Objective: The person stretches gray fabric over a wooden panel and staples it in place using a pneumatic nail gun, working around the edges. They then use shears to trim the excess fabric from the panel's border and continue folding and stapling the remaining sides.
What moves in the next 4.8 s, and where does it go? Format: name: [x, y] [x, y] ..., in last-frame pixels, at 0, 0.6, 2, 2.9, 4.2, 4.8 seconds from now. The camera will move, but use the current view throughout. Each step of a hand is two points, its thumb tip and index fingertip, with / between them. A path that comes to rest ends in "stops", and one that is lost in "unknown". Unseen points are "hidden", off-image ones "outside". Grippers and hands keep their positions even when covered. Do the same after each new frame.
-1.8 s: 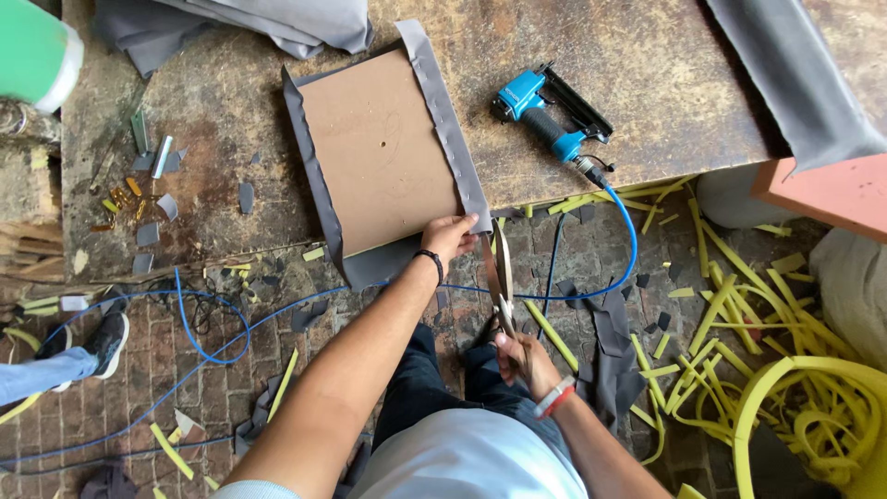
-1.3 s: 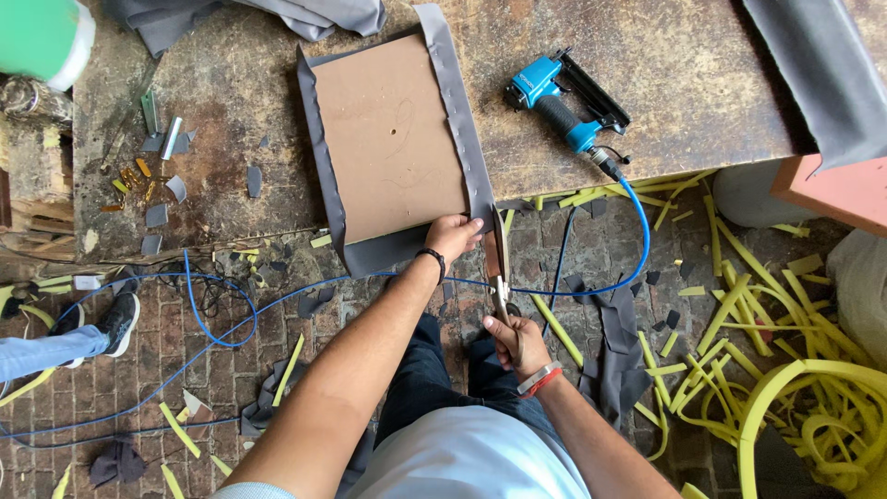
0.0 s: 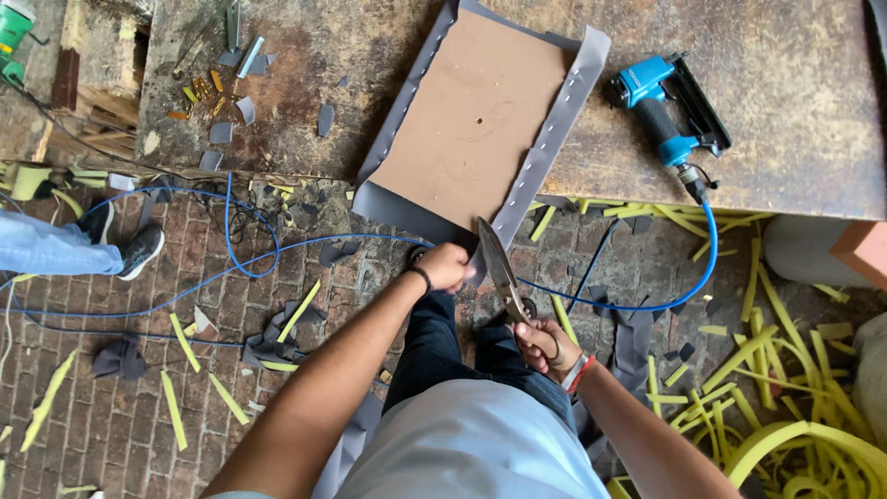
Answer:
wooden panel covered in gray fabric: [480, 125] [471, 113] [440, 109] [453, 130] [406, 84] [412, 87]
large metal shears: [510, 288] [449, 220] [374, 144] [444, 246] [546, 259] [458, 308]
left hand: [473, 271]/[464, 277] [370, 182]/[364, 177] [341, 168]/[342, 170] [366, 173]/[363, 164] [456, 248]/[439, 194] [457, 217]/[450, 223]
right hand: [518, 325]/[529, 344] [462, 246]/[489, 262] [407, 132]/[402, 117] [423, 285]/[453, 295] [519, 302]/[525, 316] [452, 351]/[451, 363]

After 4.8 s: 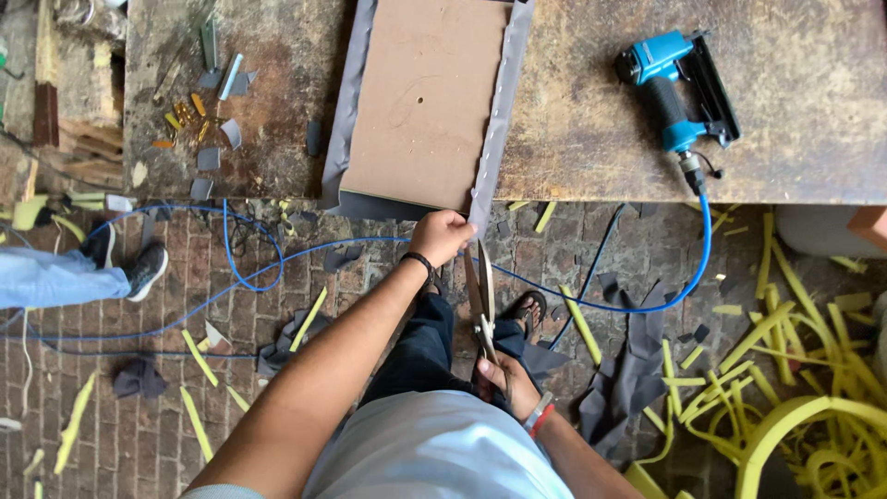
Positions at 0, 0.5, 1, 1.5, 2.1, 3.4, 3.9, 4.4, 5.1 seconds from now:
wooden panel covered in gray fabric: [421, 103] [420, 111] [418, 112] [415, 109] [412, 100] [386, 82] [383, 79] stops
large metal shears: [484, 319] [461, 301] [465, 309] [476, 308] [479, 259] [370, 169] [381, 163] [327, 129] [284, 68]
left hand: [475, 227]/[468, 233] [472, 238]/[466, 248] [466, 240]/[462, 246] [459, 239]/[459, 244] [447, 238]/[445, 244] [307, 182]/[305, 178] [303, 183]/[300, 178] [284, 166]/[280, 166] [260, 188]/[214, 194]
right hand: [482, 363]/[481, 372] [434, 334]/[438, 354] [445, 343]/[452, 367] [464, 345]/[477, 368] [495, 290]/[503, 308] [381, 181]/[408, 176] [395, 179]/[424, 168] [343, 105]/[312, 77] [265, 95]/[305, 103]

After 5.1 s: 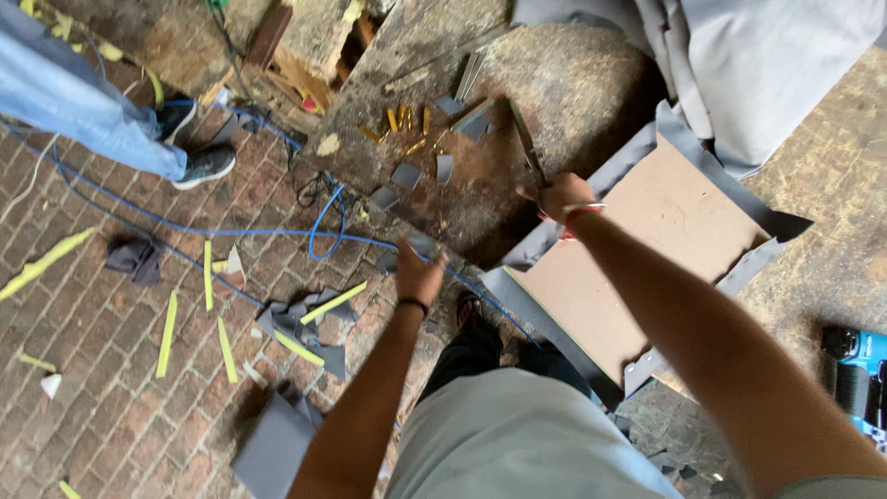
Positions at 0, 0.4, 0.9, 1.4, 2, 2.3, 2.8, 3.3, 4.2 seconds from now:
wooden panel covered in gray fabric: [640, 249] [637, 277] [632, 275] outside [820, 301] [821, 313] [834, 336] [832, 339] [847, 351]
large metal shears: [531, 159] [513, 137] stops
blue pneumatic staple gun: [856, 381] [856, 381] [856, 381] [856, 381] [856, 381] [856, 381] [868, 393] outside [877, 397]
left hand: [446, 250]/[400, 229] [533, 322]/[528, 331] [550, 231]/[549, 230] outside outside outside/[862, 261] [878, 334]/[850, 256] [862, 344]/[874, 266] outside
right hand: [516, 189]/[539, 210] [597, 215]/[612, 197] [675, 310]/[709, 311] outside [884, 268]/[847, 291] outside/[864, 311] [833, 391]/outside outside [827, 382]/[874, 360]

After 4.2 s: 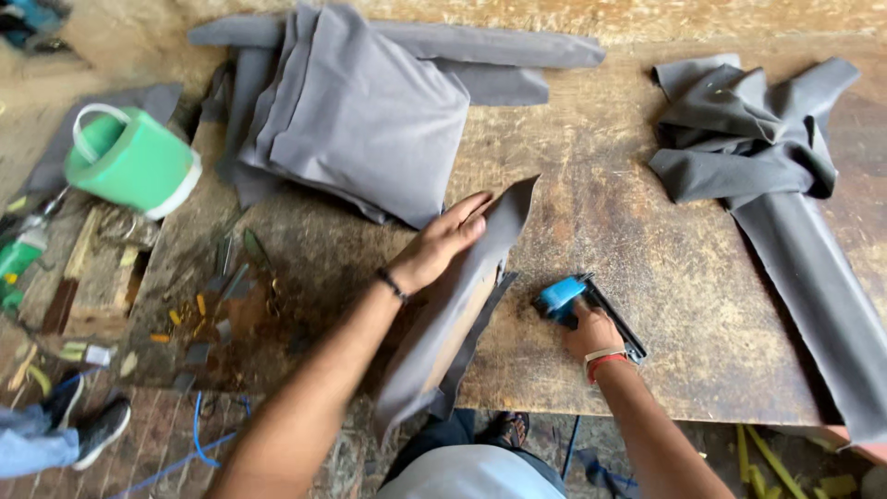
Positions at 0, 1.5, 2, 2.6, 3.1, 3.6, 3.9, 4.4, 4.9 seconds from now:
wooden panel covered in gray fabric: [460, 305] [421, 294] [423, 292] [421, 294] [421, 295] [420, 299] [416, 293] [427, 296] [423, 302]
blue pneumatic staple gun: [585, 313] [585, 305] [582, 312] [504, 200] [507, 202] [514, 211] [485, 262] [507, 232] [481, 274]
left hand: [479, 225]/[482, 198] [466, 199]/[451, 198] [459, 202]/[442, 180] [457, 210]/[440, 186] [459, 218]/[441, 184] [470, 230]/[459, 184] [438, 232]/[438, 180] [437, 259]/[441, 194] [432, 304]/[426, 212]
right hand: [559, 322]/[576, 287] [474, 199]/[461, 218] [571, 346]/[590, 311] [510, 240]/[516, 227] [510, 244]/[516, 232] [517, 253]/[522, 233] [492, 305]/[498, 293] [522, 278]/[528, 265] [492, 318]/[501, 306]

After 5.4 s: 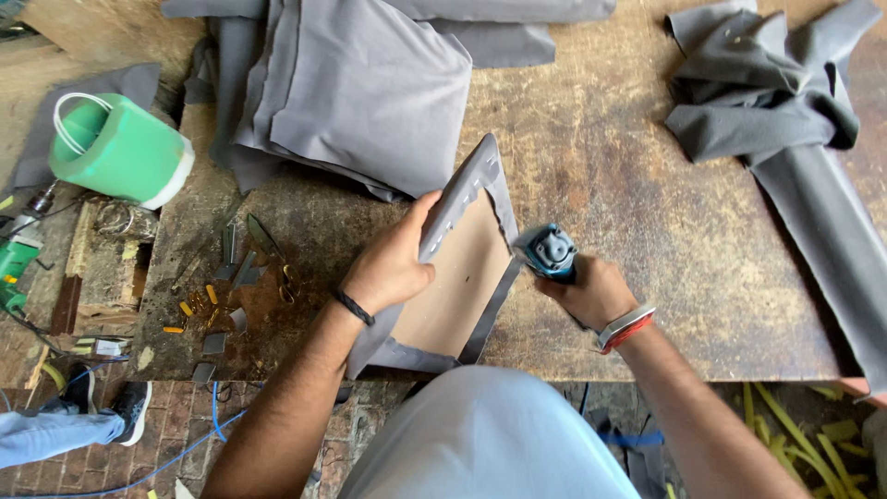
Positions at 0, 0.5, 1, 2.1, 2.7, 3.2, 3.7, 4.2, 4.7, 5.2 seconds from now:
wooden panel covered in gray fabric: [449, 270] [471, 208] [457, 204] [441, 204] [453, 197] [454, 198] [459, 194] stops
blue pneumatic staple gun: [552, 261] [537, 306] [537, 306] [568, 280] [486, 280] [478, 275] [495, 239] [510, 212] [487, 252] [500, 245]
left hand: [426, 267]/[435, 190] [418, 276]/[417, 215] [418, 251]/[410, 217] [408, 249]/[383, 194] [418, 261]/[393, 199] [416, 270]/[391, 201] [432, 215]/[427, 153] [432, 230]/[433, 158] [440, 273]/[424, 166] [430, 271]/[409, 193]
right hand: [543, 288]/[564, 286] [498, 278]/[506, 231] [414, 240]/[407, 238] [532, 300]/[555, 270] [489, 313]/[491, 291] [483, 308]/[491, 295] [503, 274]/[508, 257] [514, 251]/[508, 227] [491, 284]/[500, 269] [506, 278]/[520, 272]

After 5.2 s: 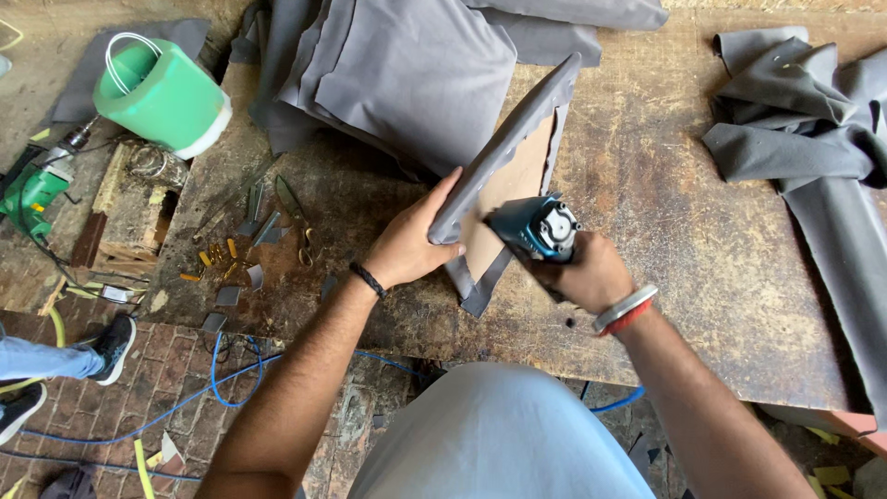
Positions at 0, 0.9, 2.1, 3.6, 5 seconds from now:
wooden panel covered in gray fabric: [504, 183] [446, 213] [419, 243] [434, 240] [462, 249]
blue pneumatic staple gun: [535, 233] [586, 263] [586, 263] [588, 258] [571, 262]
left hand: [463, 250]/[453, 170] [363, 266]/[361, 262] [388, 229]/[420, 234] [427, 227]/[396, 192] [470, 111]/[488, 104]
right hand: [535, 267]/[549, 264] [523, 238]/[515, 232] [413, 191]/[417, 185] [566, 278]/[595, 248] [548, 257]/[557, 229]

